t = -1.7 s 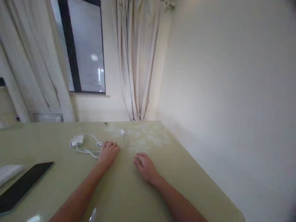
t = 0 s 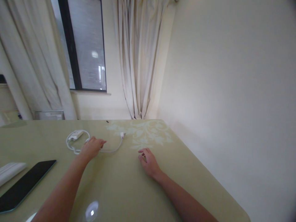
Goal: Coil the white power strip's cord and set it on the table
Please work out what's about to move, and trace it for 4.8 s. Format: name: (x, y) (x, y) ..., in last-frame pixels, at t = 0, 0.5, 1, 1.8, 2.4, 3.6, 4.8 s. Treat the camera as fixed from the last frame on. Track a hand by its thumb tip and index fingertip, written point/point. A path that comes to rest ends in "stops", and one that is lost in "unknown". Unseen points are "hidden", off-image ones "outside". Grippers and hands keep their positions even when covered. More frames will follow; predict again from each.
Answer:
white power strip with cord: (76, 135) (80, 142) (130, 141) (124, 151) (121, 148) (130, 143) (124, 146)
left hand: (104, 144)/(102, 147) (113, 133)/(113, 132) (131, 126)/(133, 124) (135, 127)/(136, 130) (128, 122)/(129, 126) (127, 120)/(127, 124) (126, 119)/(126, 122)
right hand: (140, 157)/(138, 153) (125, 129)/(122, 143) (138, 118)/(134, 124) (150, 114)/(146, 119) (152, 113)/(148, 118) (145, 114)/(146, 113) (139, 115)/(141, 116)

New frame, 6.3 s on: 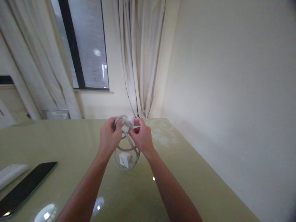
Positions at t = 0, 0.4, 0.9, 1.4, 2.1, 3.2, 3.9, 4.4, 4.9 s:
white power strip with cord: (125, 160) (136, 157) (135, 157) (133, 158) (132, 158) (127, 163) (136, 156) (134, 149) (136, 140)
left hand: (122, 120)/(123, 119) (132, 127)/(127, 124) (130, 129)/(125, 126) (132, 134)/(128, 130) (132, 135)/(133, 132) (128, 120)/(129, 123) (134, 130)/(127, 134) (137, 134)/(137, 129) (139, 129)/(138, 125)
right hand: (130, 129)/(131, 123) (137, 128)/(133, 123) (138, 127)/(134, 125) (138, 127)/(134, 128) (138, 128)/(132, 126) (129, 134)/(127, 140) (138, 126)/(138, 124) (144, 120)/(142, 117) (155, 116)/(155, 116)

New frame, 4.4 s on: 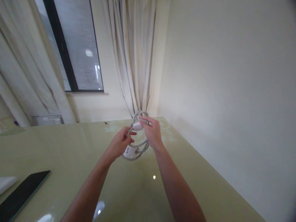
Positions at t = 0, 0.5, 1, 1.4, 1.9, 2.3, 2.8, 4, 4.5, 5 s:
white power strip with cord: (131, 151) (133, 141) (135, 139) (133, 163) (131, 151) (130, 151) (130, 148) (126, 133) (130, 132) (127, 150)
left hand: (134, 135)/(134, 130) (136, 130)/(135, 126) (132, 130)/(132, 128) (136, 144)/(139, 138) (133, 128)/(132, 127) (129, 131)/(131, 129) (134, 130)/(134, 127) (130, 134)/(131, 126) (134, 136)/(137, 129) (123, 129)/(126, 122)
right hand: (141, 121)/(139, 118) (151, 116)/(152, 116) (154, 114)/(158, 114) (130, 125)/(131, 123) (127, 128)/(129, 120) (132, 130)/(132, 123) (140, 125)/(137, 123) (139, 125)/(138, 124) (140, 124)/(138, 123) (134, 123)/(134, 125)

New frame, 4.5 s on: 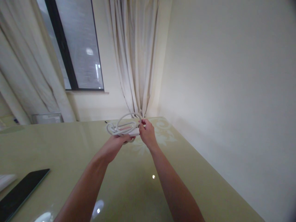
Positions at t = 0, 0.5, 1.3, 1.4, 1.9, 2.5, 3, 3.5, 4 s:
white power strip with cord: (129, 131) (127, 149) (118, 148) (115, 150) (118, 150) (127, 143) (132, 151) (128, 151) (125, 151)
left hand: (134, 135)/(137, 129) (123, 128)/(126, 121) (121, 128)/(122, 130) (121, 131)/(122, 132) (120, 129)/(118, 133) (120, 126)/(125, 124) (118, 126)/(121, 127) (118, 125)/(120, 129) (111, 124)/(112, 126)
right hand: (140, 124)/(138, 122) (134, 122)/(134, 124) (161, 107)/(156, 110) (162, 107)/(157, 110) (158, 109)/(153, 110) (150, 117)/(146, 119) (137, 134)/(133, 130) (132, 131)/(132, 132) (130, 129)/(130, 123)

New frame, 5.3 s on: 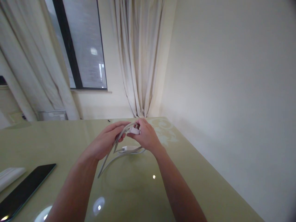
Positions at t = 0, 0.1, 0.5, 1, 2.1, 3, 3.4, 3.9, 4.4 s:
white power strip with cord: (131, 149) (132, 150) (133, 149) (142, 143) (144, 159) (150, 168) (147, 146) (91, 117) (105, 127)
left hand: (127, 126)/(130, 127) (127, 125)/(130, 124) (129, 127)/(127, 124) (106, 122)/(109, 116) (133, 129)/(138, 132) (160, 162)/(153, 170) (151, 147)/(150, 139) (104, 113)/(84, 109) (106, 124)/(102, 125)
right hand: (127, 135)/(134, 126) (127, 136)/(134, 126) (139, 133)/(139, 129) (160, 111)/(158, 118) (179, 102)/(172, 111) (174, 106)/(169, 113) (171, 106)/(164, 115) (155, 119)/(155, 123) (132, 141)/(135, 140)

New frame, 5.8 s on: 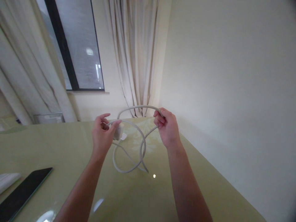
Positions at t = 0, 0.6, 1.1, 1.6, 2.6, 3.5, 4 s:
white power strip with cord: (118, 133) (129, 172) (123, 158) (92, 153) (129, 137) (139, 141) (124, 130)
left hand: (119, 121)/(112, 116) (130, 125)/(126, 123) (115, 118)/(116, 125) (84, 116)/(81, 135) (113, 144)/(113, 140) (133, 147)/(129, 147) (122, 130)/(120, 134)
right hand: (160, 110)/(156, 116) (132, 128)/(131, 137) (157, 108)/(152, 113) (174, 106)/(168, 108) (181, 104)/(171, 105) (188, 125)/(164, 126) (163, 120)/(162, 117)

